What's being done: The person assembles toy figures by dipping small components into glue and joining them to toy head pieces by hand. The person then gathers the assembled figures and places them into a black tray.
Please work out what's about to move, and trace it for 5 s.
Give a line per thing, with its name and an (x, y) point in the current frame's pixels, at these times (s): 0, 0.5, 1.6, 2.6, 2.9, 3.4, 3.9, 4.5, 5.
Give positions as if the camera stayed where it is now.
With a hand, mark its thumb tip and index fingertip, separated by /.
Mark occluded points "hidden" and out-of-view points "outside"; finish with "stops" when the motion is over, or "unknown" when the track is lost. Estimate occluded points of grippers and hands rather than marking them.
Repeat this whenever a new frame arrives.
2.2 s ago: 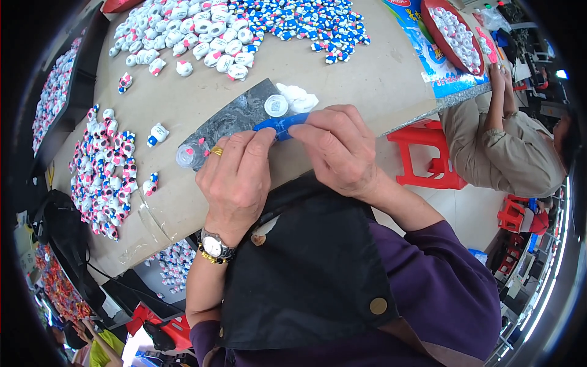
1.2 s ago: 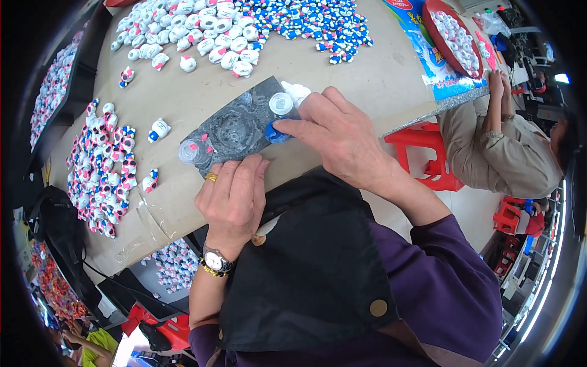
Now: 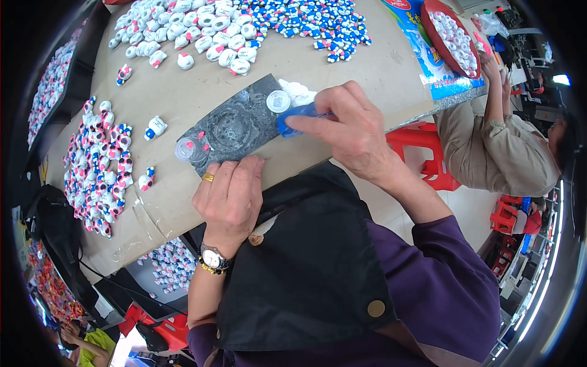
small blue plastic bag: (293, 120) (314, 94) hidden outside stops
pink-faced toy figure: hidden hidden hidden (99, 236) (83, 242) hidden hidden hidden hidden
handful of assembled toy figures: (103, 182) (103, 182) (103, 182) (103, 182) (103, 182) (103, 195) (97, 183) (98, 172) (102, 178)
left hand: (253, 162)/(251, 160) (253, 161)/(250, 159) (247, 196)/(237, 195) (103, 228)/(92, 221) (83, 236)/(74, 235) (79, 210)/(76, 207) (74, 199)/(74, 194) (72, 183)/(77, 173) (79, 185)/(83, 178)
right hand: (323, 125)/(297, 118) (343, 97)/(322, 90) outside outside/(278, 14) (179, 237)/(140, 221) (147, 212)/(104, 172) (122, 197)/(95, 164) (90, 164)/(86, 142) (93, 166)/(87, 142)

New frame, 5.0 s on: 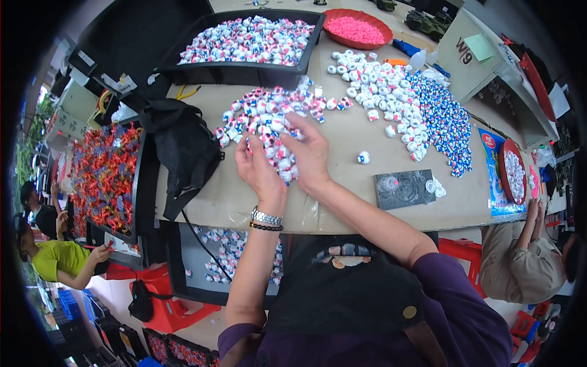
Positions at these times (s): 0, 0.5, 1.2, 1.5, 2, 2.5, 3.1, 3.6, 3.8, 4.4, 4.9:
handful of assembled toy figures: (261, 108) (261, 108) (261, 108) (261, 108) (269, 113) (280, 113) (284, 124) (283, 123) (282, 117) hidden hidden
left hand: (252, 137)/(250, 135) (252, 133)/(253, 127) (228, 18)/(232, 22) (217, 55)/(209, 51) (245, 115)/(219, 110) (268, 106)/(241, 98) (273, 100)/(265, 103) (269, 97)/(269, 101) (267, 91)/(268, 96) (224, 33)/(225, 28) (238, 125)/(220, 113)
right hand: (282, 137)/(286, 117) (280, 125)/(280, 107) outside (352, 135)/(349, 116) (341, 88)/(340, 81) (309, 90)/(307, 80) (283, 99)/(285, 91) (272, 101)/(273, 94) (272, 94)/(272, 89) (297, 22)/(301, 23) (310, 97)/(302, 88)

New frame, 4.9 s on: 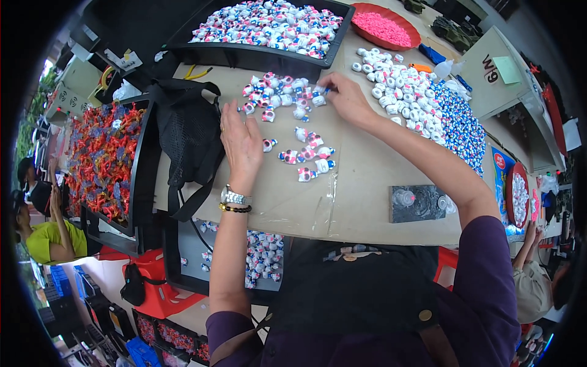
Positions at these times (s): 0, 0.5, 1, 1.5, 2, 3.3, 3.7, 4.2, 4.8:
handful of assembled toy figures: (283, 95) (261, 104) (294, 137) (309, 132) (309, 114) (301, 32) hidden hidden hidden
handful of assembled toy figures: hidden hidden hidden hidden hidden (311, 153) (311, 153) (308, 145) (305, 136)
left hand: (253, 116)/(233, 100) (245, 95)/(242, 85) (273, 117)/(272, 101) (321, 170)/(302, 106) (315, 122)/(299, 94) outside (249, 75)/(247, 78) (286, 103)/(294, 102) (301, 174)/(298, 102)
right hand: (332, 93)/(325, 83) (255, 92)/(250, 86) (295, 118)/(294, 108) (309, 98)/(311, 88) (311, 93)/(306, 85) outside (298, 97)/(287, 83) (312, 121)/(301, 100) (325, 171)/(317, 103)

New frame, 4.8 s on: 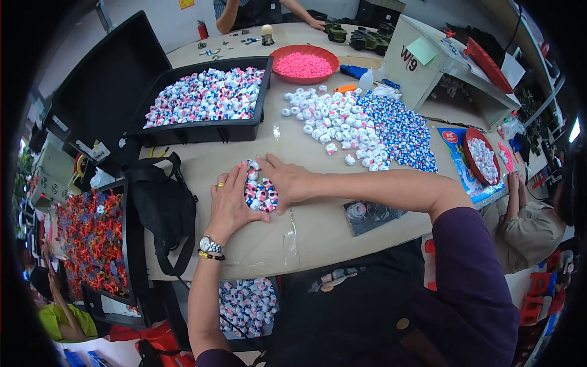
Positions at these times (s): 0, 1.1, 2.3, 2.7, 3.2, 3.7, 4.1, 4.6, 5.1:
handful of assembled toy figures: (260, 190) (242, 171) hidden hidden hidden hidden hidden hidden hidden
a few assembled toy figures: hidden (242, 205) (247, 197) (208, 116) hidden hidden hidden hidden hidden
handful of white toy heads: hidden hidden hidden hidden (305, 100) (296, 115) (305, 153) (307, 164) (315, 217)
small blue toy body: hidden hidden hidden hidden hidden hidden hidden (427, 176) (409, 187)
left hand: (266, 223)/(244, 163) (249, 179)/(240, 157) (266, 207)/(255, 195) (221, 113)/(208, 107) (309, 99)/(301, 87) (298, 109)/(296, 106) (313, 155)/(304, 141) (314, 167)/(311, 158) (297, 191)/(323, 186)
right hand: (285, 214)/(261, 159) (258, 188)/(245, 151) (250, 165)/(246, 163) (226, 64)/(219, 43) (417, 138)/(414, 130) (423, 187)/(425, 179) (409, 188)/(413, 180) (429, 176)/(426, 172) (411, 189)/(406, 184)

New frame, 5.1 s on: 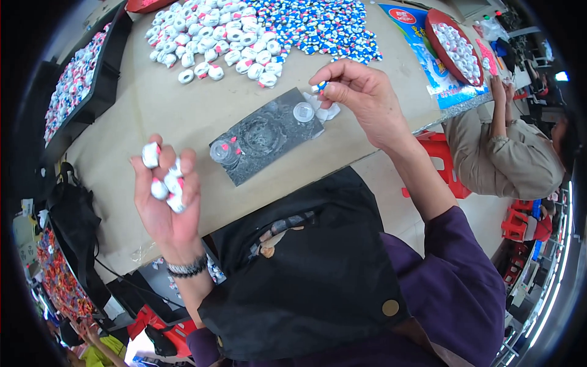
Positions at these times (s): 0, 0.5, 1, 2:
handful of white toy heads: (167, 180) (160, 207) (173, 217) (165, 215)
small blue toy body: (319, 87) (335, 86) (337, 85) hidden
translucent glue bottle: outside outside outside (347, 92)
left hand: (132, 158)/(157, 136) (136, 196)/(139, 179) (145, 208)/(161, 202) (140, 206)/(148, 184)
right hand: (325, 89)/(314, 83) (342, 81)/(343, 74) outside (352, 104)/(345, 78)

